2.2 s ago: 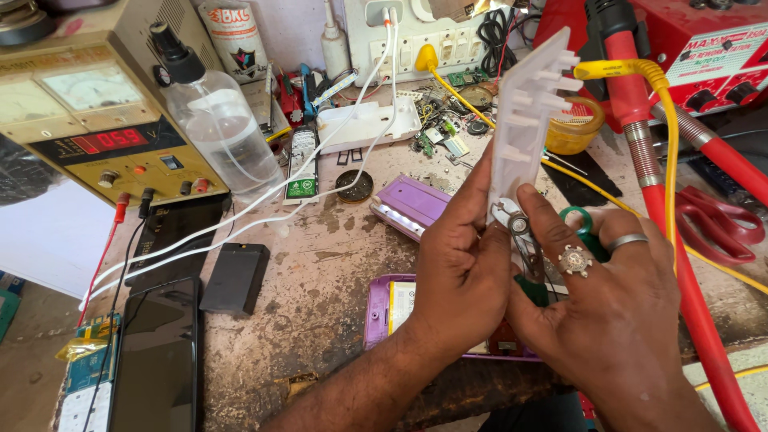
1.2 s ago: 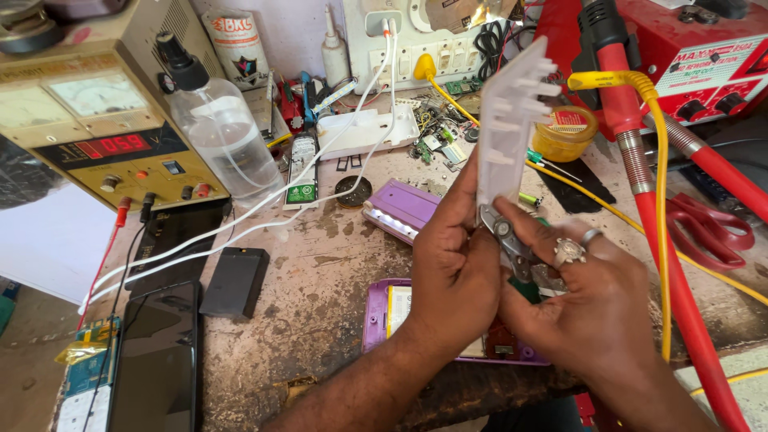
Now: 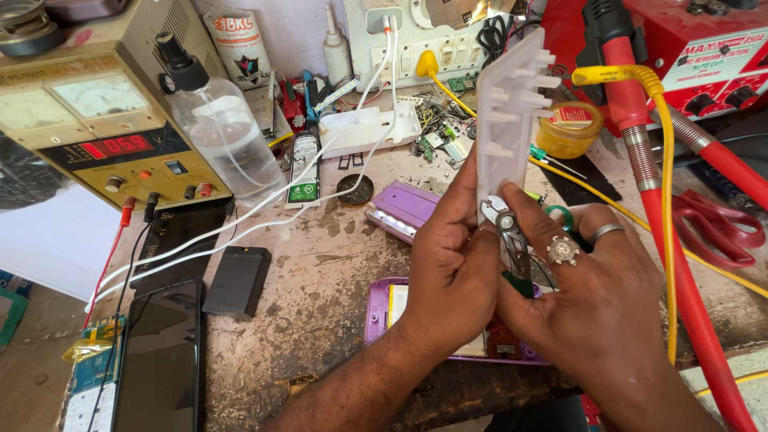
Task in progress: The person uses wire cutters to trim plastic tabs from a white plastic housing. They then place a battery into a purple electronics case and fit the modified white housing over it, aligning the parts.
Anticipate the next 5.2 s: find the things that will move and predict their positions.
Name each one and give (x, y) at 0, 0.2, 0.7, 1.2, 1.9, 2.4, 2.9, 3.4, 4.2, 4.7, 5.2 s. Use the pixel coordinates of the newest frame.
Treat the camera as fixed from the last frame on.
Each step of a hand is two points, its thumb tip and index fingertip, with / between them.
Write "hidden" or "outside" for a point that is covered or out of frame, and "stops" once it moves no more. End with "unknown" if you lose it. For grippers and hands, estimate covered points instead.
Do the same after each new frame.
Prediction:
white plastic housing: (505, 134) (503, 132) (499, 146) (494, 151) (490, 148) (486, 142) (477, 147) (475, 149) (445, 120) stops
green-handled wire cutters: (516, 246) (517, 244) (624, 239) (643, 294) (675, 387) (495, 246) (481, 254) (487, 249) (490, 236) stops
left hand: (489, 234)/(485, 141) (491, 231)/(483, 138) (490, 217)/(474, 132) (484, 206)/(463, 139) (477, 202)/(459, 139) (457, 217)/(459, 138) (449, 163)/(450, 153) (460, 157)/(480, 135) (448, 155)/(452, 136) (441, 156)/(452, 136) (448, 162)/(455, 142)
right hand: (501, 273)/(508, 190) (504, 266)/(510, 189) (626, 223)/(592, 186) (672, 292)/(628, 266) (577, 387)/(584, 280) (479, 303)/(522, 202) (471, 298)/(509, 210) (480, 296)/(515, 213) (488, 287)/(517, 199) (489, 282)/(513, 188) (490, 285)/(512, 198)

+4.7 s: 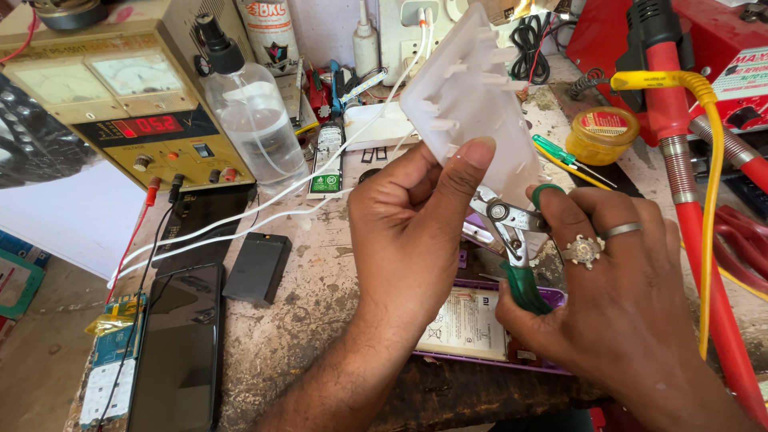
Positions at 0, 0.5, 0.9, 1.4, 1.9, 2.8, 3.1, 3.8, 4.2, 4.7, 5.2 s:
white plastic housing: (476, 114) (482, 112) (463, 104) (499, 129) (513, 142) (498, 128) (499, 125) (489, 118) (495, 120) (490, 122) (480, 121)
green-handled wire cutters: (515, 233) (515, 237) (527, 228) (552, 233) (555, 238) (545, 233) (540, 235) (539, 230) (537, 234) (535, 234) (512, 235)
left hand: (479, 155)/(489, 135) (486, 161)/(492, 141) (453, 139)/(465, 127) (506, 170)/(506, 140) (495, 171)/(501, 151) (481, 164)/(494, 153) (481, 168)/(495, 149) (471, 159)/(483, 141) (476, 167)/(486, 139) (478, 176)/(487, 154) (455, 172)/(474, 162)
right hand: (513, 287)/(547, 192) (513, 291)/(544, 203) (518, 275)/(552, 187) (572, 290)/(580, 184) (574, 297)/(582, 198) (547, 288)/(578, 194) (526, 291)/(576, 207) (535, 285)/(568, 205) (525, 292)/(575, 202) (522, 292)/(571, 204) (489, 282)/(544, 203)

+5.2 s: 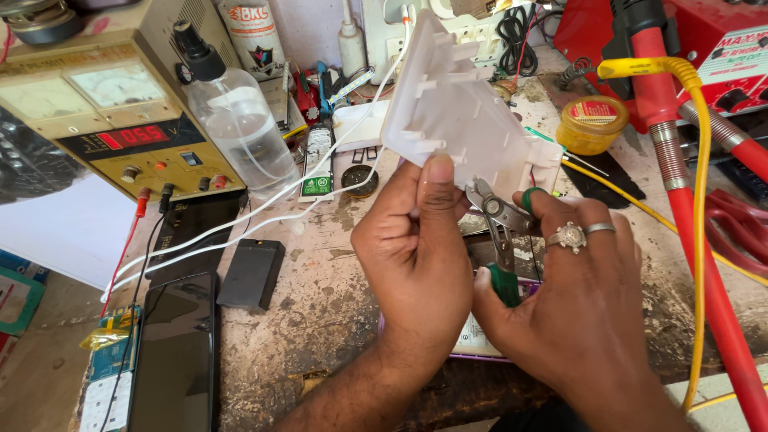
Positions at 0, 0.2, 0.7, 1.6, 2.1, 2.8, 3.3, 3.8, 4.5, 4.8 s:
white plastic housing: (464, 115) (461, 114) (471, 119) (474, 115) (477, 118) (483, 123) (497, 130) (486, 123) (469, 114) (471, 113)
green-handled wire cutters: (504, 228) (500, 229) (504, 230) (517, 233) (522, 232) (531, 232) (531, 237) (527, 230) (514, 223) (514, 226)
left hand: (442, 168)/(461, 157) (442, 170)/(455, 146) (454, 170)/(476, 176) (459, 167)/(478, 173) (462, 171)/(483, 172) (468, 170)/(483, 158) (480, 181)/(482, 155) (466, 166)/(477, 151) (452, 159)/(473, 167) (452, 159)/(473, 150)
right hand: (484, 276)/(534, 195) (481, 279)/(535, 198) (489, 271)/(530, 205) (500, 287)/(547, 204) (508, 284)/(561, 203) (520, 288)/(570, 194) (520, 288)/(566, 210) (521, 277)/(561, 196) (503, 260)/(543, 192) (506, 261)/(545, 191)

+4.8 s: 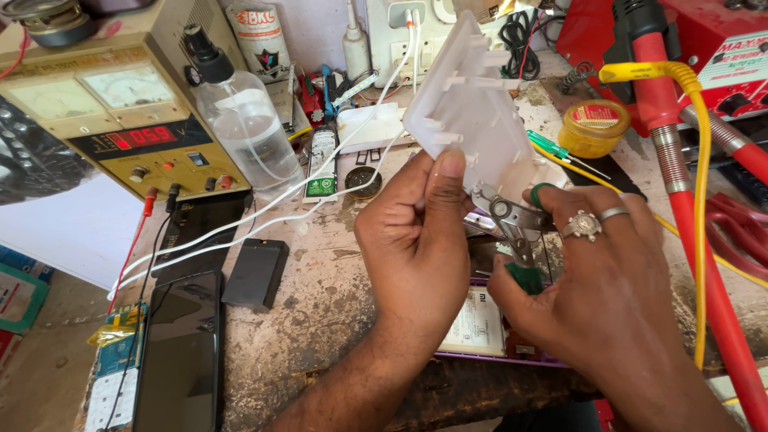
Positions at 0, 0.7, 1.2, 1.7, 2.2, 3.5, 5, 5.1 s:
white plastic housing: (474, 115) (467, 113) (457, 108) (459, 110) (467, 112) (487, 128) (517, 141) (500, 143)
green-handled wire cutters: (516, 227) (512, 224) (508, 217) (508, 222) (511, 226) (543, 219) (548, 205) (597, 196)
left hand: (455, 160)/(476, 152) (448, 161)/(470, 157) (441, 158)/(461, 156) (441, 156)/(457, 140) (455, 162)/(470, 156) (466, 164)/(472, 141) (491, 186)/(486, 111) (475, 175)/(466, 110)
right hand: (509, 262)/(547, 193) (498, 264)/(537, 194) (497, 254)/(528, 193) (494, 266)/(536, 198) (496, 272)/(541, 200) (540, 247)/(561, 184) (534, 229)/(570, 182) (556, 233)/(616, 172)

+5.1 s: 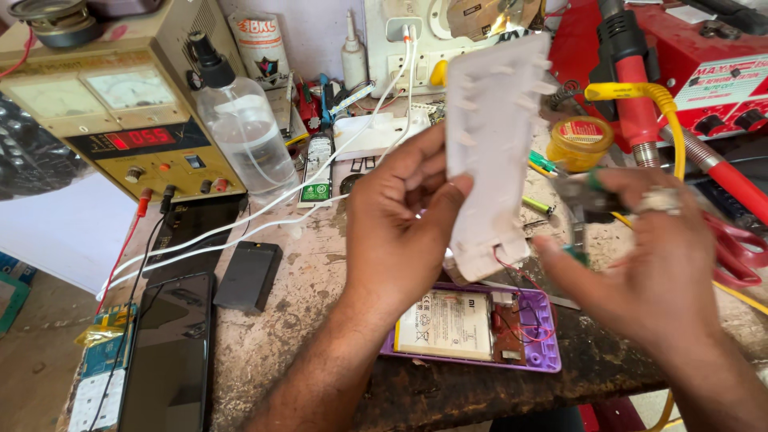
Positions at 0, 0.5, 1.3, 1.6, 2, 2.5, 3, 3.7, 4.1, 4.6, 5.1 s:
white plastic housing: (491, 154) (483, 160) (500, 162) (479, 167) (471, 165) (469, 170) (465, 174) (459, 166) (462, 171) (458, 164) (454, 169)
green-handled wire cutters: (582, 206) (553, 215) (547, 219) (557, 214) (538, 220) (540, 228) (536, 235) (535, 227) stops
left hand: (466, 184)/(459, 121) (453, 174)/(441, 127) (489, 186)/(462, 121) (495, 199)/(498, 187) (490, 201)/(495, 189) (513, 213)/(511, 200) (512, 214)/(505, 201) (505, 207)/(499, 192) (504, 207)/(500, 196) (499, 201)/(495, 190) (499, 206)/(493, 192)
right hand: (543, 242)/(600, 184) (524, 247)/(578, 188) (519, 225)/(522, 198) (519, 243)/(553, 193) (506, 246)/(569, 199) (512, 258)/(568, 215) (510, 260)/(554, 228) (501, 260)/(562, 212) (500, 263)/(546, 239) (498, 266)/(540, 227) (498, 264)/(542, 225)

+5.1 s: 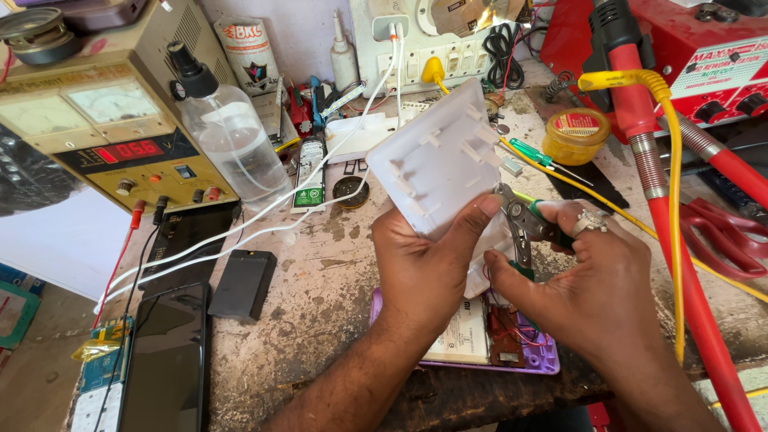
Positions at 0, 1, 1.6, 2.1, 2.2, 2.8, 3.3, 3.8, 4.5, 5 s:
white plastic housing: (443, 170) (447, 171) (466, 183) (450, 176) (447, 172) (480, 191) (448, 167) (436, 168) (399, 167) (425, 199)
green-handled wire cutters: (527, 228) (538, 226) (537, 243) (533, 242) (530, 240) (543, 249) (571, 269) (562, 228) (544, 267) (544, 267)
purple LED light panel: (400, 178) (400, 178) (400, 178) (400, 178) (400, 178) (400, 178) (400, 178) (435, 181) (486, 185) (605, 182)
left hand: (490, 207)/(484, 192) (492, 207)/(487, 192) (494, 215)/(492, 198) (493, 211)/(490, 194) (493, 211)/(489, 195) (501, 218)/(498, 202) (486, 203)/(483, 187) (489, 197)/(470, 177) (460, 196)/(430, 155) (446, 233)/(436, 137)
right hand: (493, 264)/(537, 223) (505, 269)/(547, 229) (504, 283)/(527, 255) (498, 281)/(514, 250) (494, 282)/(534, 237) (504, 282)/(522, 255) (562, 260)/(528, 252) (526, 241)/(600, 194) (615, 165)/(566, 148) (608, 247)/(573, 189)

